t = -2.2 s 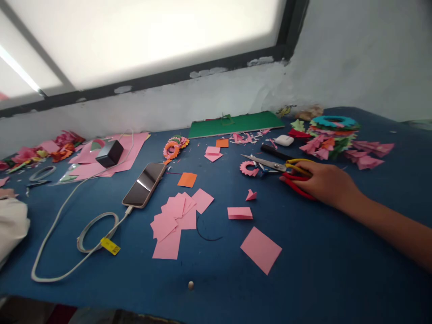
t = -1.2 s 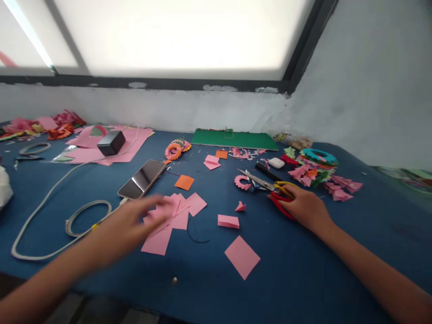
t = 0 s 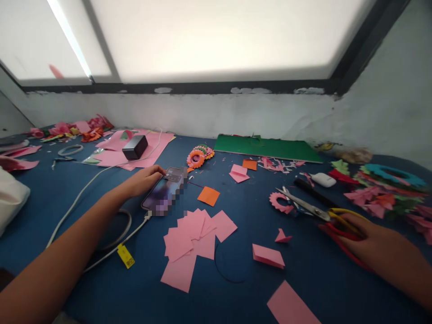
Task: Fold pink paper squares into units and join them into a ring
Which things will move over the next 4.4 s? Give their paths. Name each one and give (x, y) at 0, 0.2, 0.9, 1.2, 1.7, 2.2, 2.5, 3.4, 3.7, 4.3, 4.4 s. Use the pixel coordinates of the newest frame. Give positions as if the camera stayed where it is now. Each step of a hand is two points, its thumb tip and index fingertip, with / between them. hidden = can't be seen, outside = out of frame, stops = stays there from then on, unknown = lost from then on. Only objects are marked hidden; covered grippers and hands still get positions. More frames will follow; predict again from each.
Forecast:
scissors with red and yellow handles: (328, 218) (328, 219) (329, 219) (329, 218) (328, 218) (326, 217) (329, 213) (337, 249) stops
left hand: (166, 177)/(166, 173) (167, 176)/(168, 172) (172, 176)/(170, 170) (170, 176)/(169, 171) (169, 175)/(169, 171) (173, 181)/(170, 175) (176, 182)/(174, 175) (277, 299)/(310, 303) (271, 306)/(320, 314) (275, 298)/(350, 310) (275, 298)/(346, 310)
right hand: (323, 225)/(327, 221) (323, 225)/(327, 220) (322, 225)/(329, 219) (323, 225)/(328, 219) (321, 225)/(327, 220) (323, 227)/(327, 217) (334, 225)/(333, 213) (344, 295)/(313, 277) (330, 307)/(317, 282) outside/(327, 296) (336, 323)/(327, 298)

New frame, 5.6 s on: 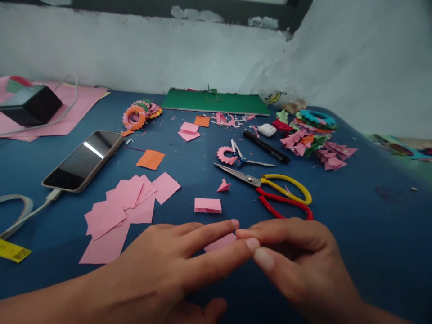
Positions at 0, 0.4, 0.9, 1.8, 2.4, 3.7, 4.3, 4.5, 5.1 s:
left hand: (211, 291)/(254, 243) (211, 300)/(254, 253) (205, 262)/(251, 237) (201, 232)/(252, 233) (203, 229)/(248, 222) (208, 243)/(263, 232) (212, 251)/(256, 234) (211, 259)/(250, 236) (212, 257)/(250, 233)
right hand: (240, 250)/(243, 240) (239, 258)/(242, 247) (237, 254)/(238, 237) (240, 247)/(249, 236) (242, 241)/(255, 237) (251, 252)/(259, 245) (252, 248)/(259, 245) (249, 249)/(259, 245) (249, 244)/(255, 240)

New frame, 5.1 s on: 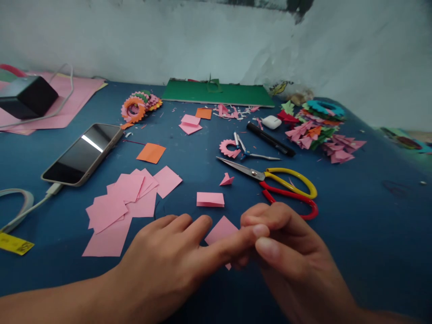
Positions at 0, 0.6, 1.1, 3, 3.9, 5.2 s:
left hand: (215, 250)/(255, 227) (217, 247)/(256, 223) (217, 250)/(252, 225) (194, 281)/(241, 301) (231, 256)/outside (219, 250)/(240, 265)

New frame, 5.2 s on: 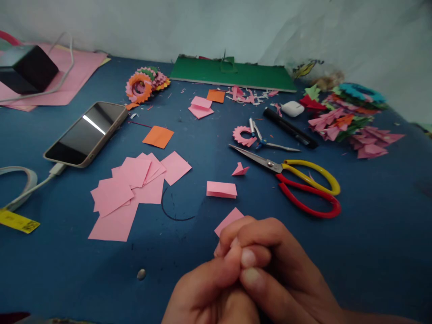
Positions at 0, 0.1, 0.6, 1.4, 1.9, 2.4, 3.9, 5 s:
left hand: (238, 246)/(259, 263) (235, 240)/(266, 263) (252, 246)/(288, 277) (215, 241)/(255, 270) (243, 233)/(276, 282) unknown
right hand: (239, 266)/(231, 260) (241, 266)/(232, 263) (252, 272)/(238, 268) (245, 273)/(235, 262) (244, 238)/(247, 242) (256, 234)/(239, 231) (238, 249)/(237, 235) (231, 266)/(222, 248)

